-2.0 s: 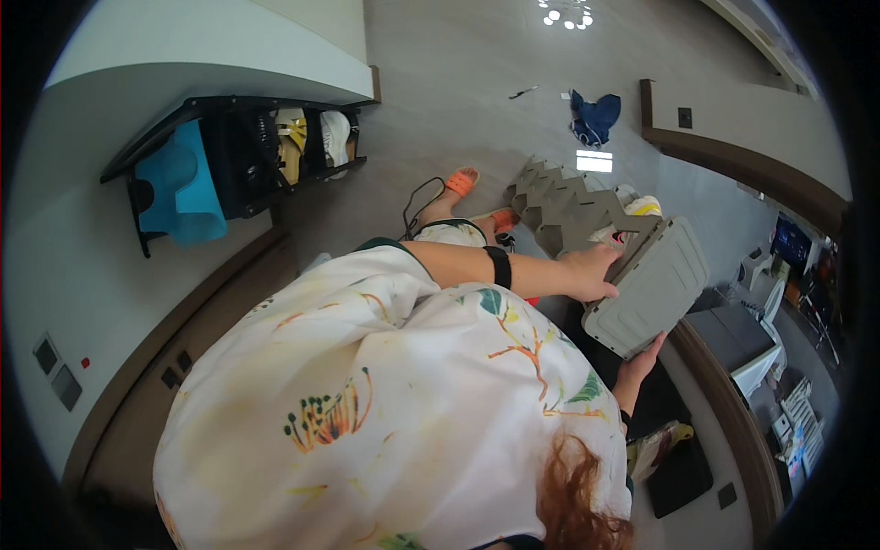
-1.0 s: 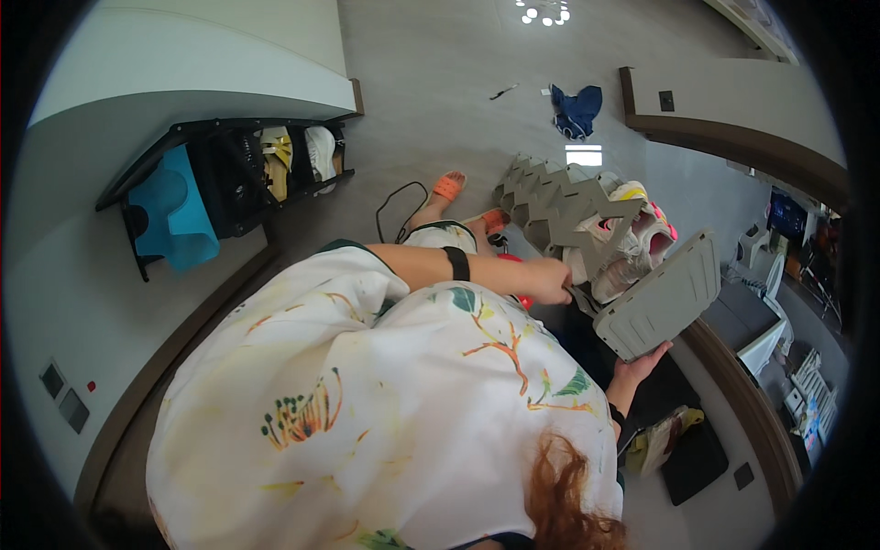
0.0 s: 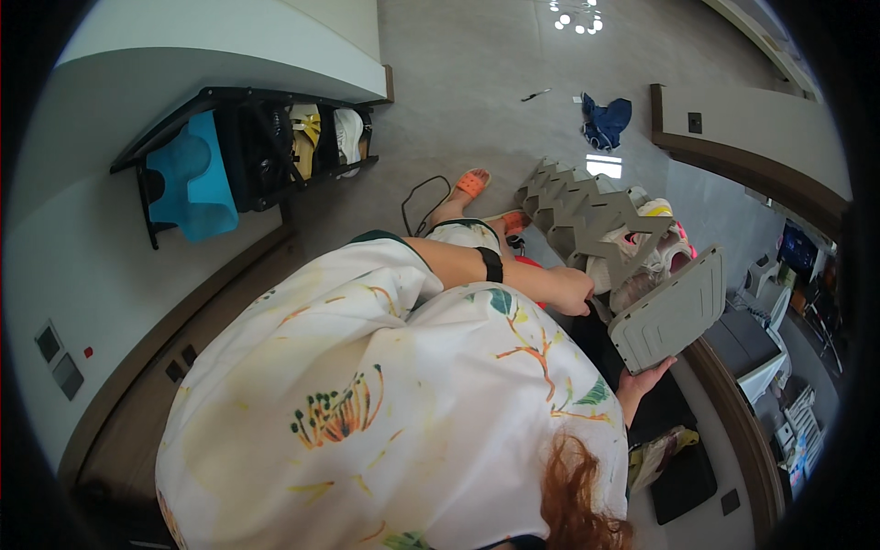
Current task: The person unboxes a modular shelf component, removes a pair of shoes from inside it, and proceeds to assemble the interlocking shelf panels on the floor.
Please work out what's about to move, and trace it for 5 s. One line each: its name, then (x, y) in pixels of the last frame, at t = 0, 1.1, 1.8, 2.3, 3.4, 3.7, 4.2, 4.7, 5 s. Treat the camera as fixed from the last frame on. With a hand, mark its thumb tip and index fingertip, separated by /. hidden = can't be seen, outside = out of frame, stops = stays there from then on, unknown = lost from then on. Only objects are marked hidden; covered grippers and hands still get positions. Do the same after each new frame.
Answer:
gray folding shoe rack: (626, 261) (631, 250) (641, 246) (630, 257) (606, 273) (595, 280) (581, 278) stops
left hand: (584, 315)/(582, 301) (611, 308)/(627, 242) (620, 308)/(640, 241) (595, 327)/(631, 266) (546, 342)/(580, 320) (533, 345)/(565, 329) (515, 346)/(538, 341) (514, 345)/(507, 340) (517, 347)/(507, 337)
right hand: (675, 358)/(666, 338) (684, 336)/(674, 319) (694, 334)/(683, 322) (675, 357)/(665, 341) unknown

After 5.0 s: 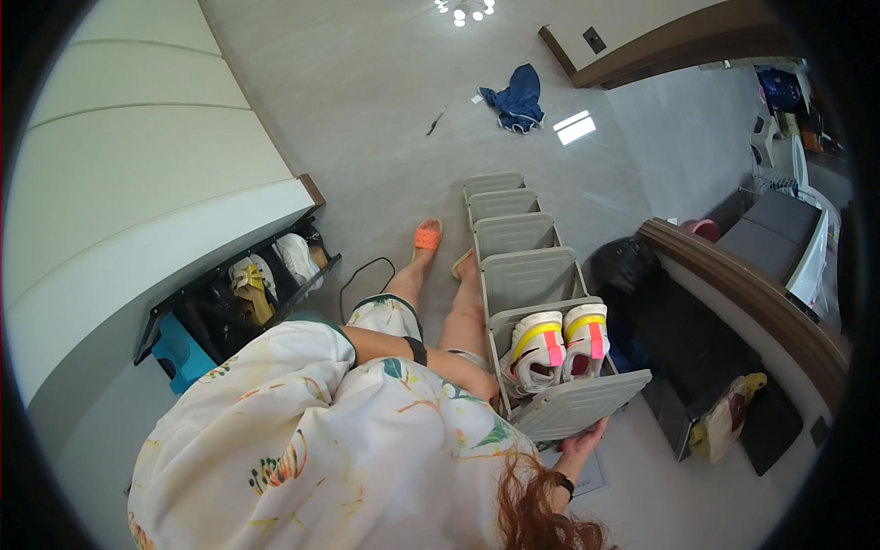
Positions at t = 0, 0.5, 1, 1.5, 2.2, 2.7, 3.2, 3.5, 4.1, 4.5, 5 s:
gray folding shoe rack: (540, 309) (541, 309) (546, 301) (546, 299) (550, 297) (550, 298) (567, 326) (576, 311) (581, 300) (578, 314) (587, 313)
left hand: (484, 421)/(479, 409) (490, 423)/(485, 411) (503, 421)/(498, 411) (515, 414)/(502, 403) (522, 409)/(511, 399) (526, 406)/(514, 395) (529, 390)/(524, 375) (533, 367)/(535, 350) (541, 362)/(540, 337) (522, 342)/(522, 304) (527, 332)/(539, 293)
right hand: (607, 418)/(599, 403) (613, 416)/(603, 401) (620, 411)/(612, 394) (629, 403)/(620, 386) (634, 399)/(628, 380) (637, 399)/(631, 379) (647, 383)/(639, 364) (658, 364)/(647, 343) (677, 344)/(668, 320) (686, 334)/(674, 312) (690, 327)/(673, 307)

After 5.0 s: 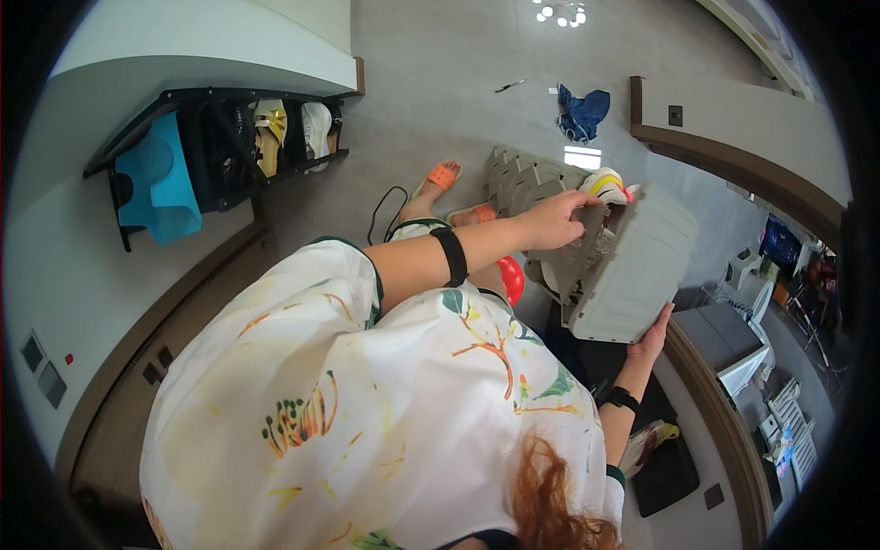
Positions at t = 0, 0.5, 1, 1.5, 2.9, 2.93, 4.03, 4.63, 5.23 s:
left hand: (578, 228)/(597, 203) (579, 228)/(597, 202) (584, 232)/(600, 204) (601, 232)/(601, 203) (601, 215)/(597, 203) (599, 215)/(595, 202) (554, 277)/(544, 246) (572, 252)/(557, 219) (576, 249)/(566, 217)
right hand: (671, 306)/(657, 292) (673, 299)/(661, 287) (673, 297)/(660, 291) (673, 298)/(662, 290) (683, 307)/(673, 300) (683, 309)/(674, 301) (651, 288)/(637, 285) (653, 293)/(640, 292) (672, 303)/(659, 300)

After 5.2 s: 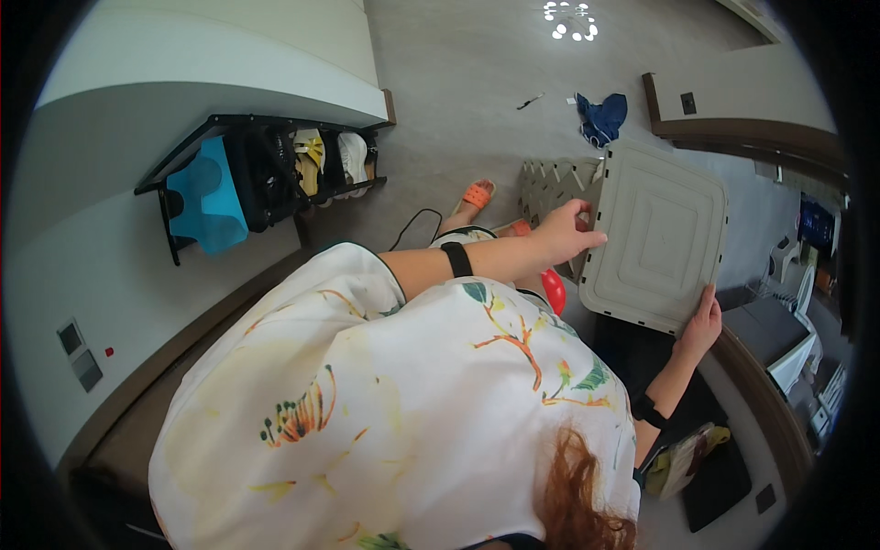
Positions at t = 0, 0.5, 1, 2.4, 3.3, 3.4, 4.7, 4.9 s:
gray folding shoe rack: (642, 234) (636, 236) (640, 232) (629, 224) (633, 216) (634, 216) (639, 231) (636, 230)
left hand: (605, 240)/(593, 212) (614, 220)/(609, 221) (601, 254)/(591, 213) (584, 255)/(574, 250) (637, 277)/(655, 266) (631, 280)/(653, 271) (585, 294)/(637, 291) (585, 293)/(638, 289)
right hand: (711, 288)/(699, 288) (697, 293)/(688, 290) (697, 275)/(681, 285) (592, 291)/(590, 277) (592, 283)/(582, 276) (592, 284)/(583, 276) (593, 287)/(580, 275) (589, 284)/(577, 270)

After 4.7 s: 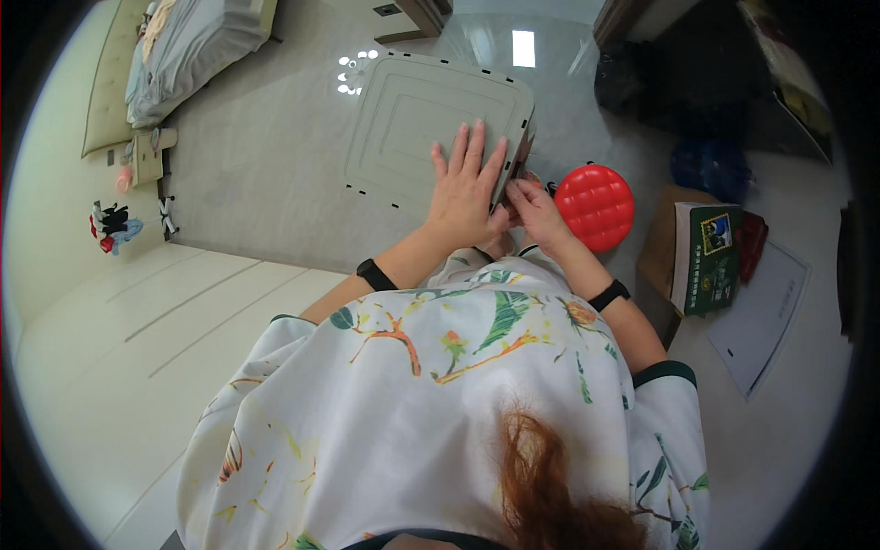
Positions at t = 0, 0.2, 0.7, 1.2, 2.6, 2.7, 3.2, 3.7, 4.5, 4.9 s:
right hand: (511, 184)/(498, 196) (510, 187)/(498, 194) (537, 132)/(532, 120) (528, 140)/(528, 124) (523, 157)/(523, 129) (522, 156)/(523, 127) (516, 155)/(517, 127) (514, 155)/(518, 127) (519, 149)/(523, 124) (524, 148)/(528, 124)

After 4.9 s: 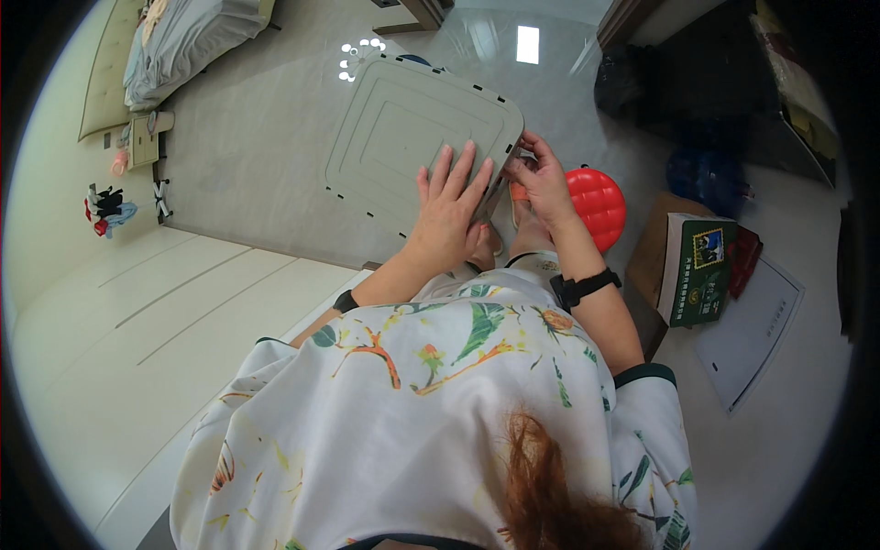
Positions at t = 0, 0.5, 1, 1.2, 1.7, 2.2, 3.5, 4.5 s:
right hand: (508, 157)/(514, 131) (507, 156)/(512, 131) (511, 159)/(514, 132) (515, 161)/(518, 135) (518, 159)/(520, 137) (525, 159)/(526, 136) (524, 144)/(523, 135) (492, 216)/(491, 194)

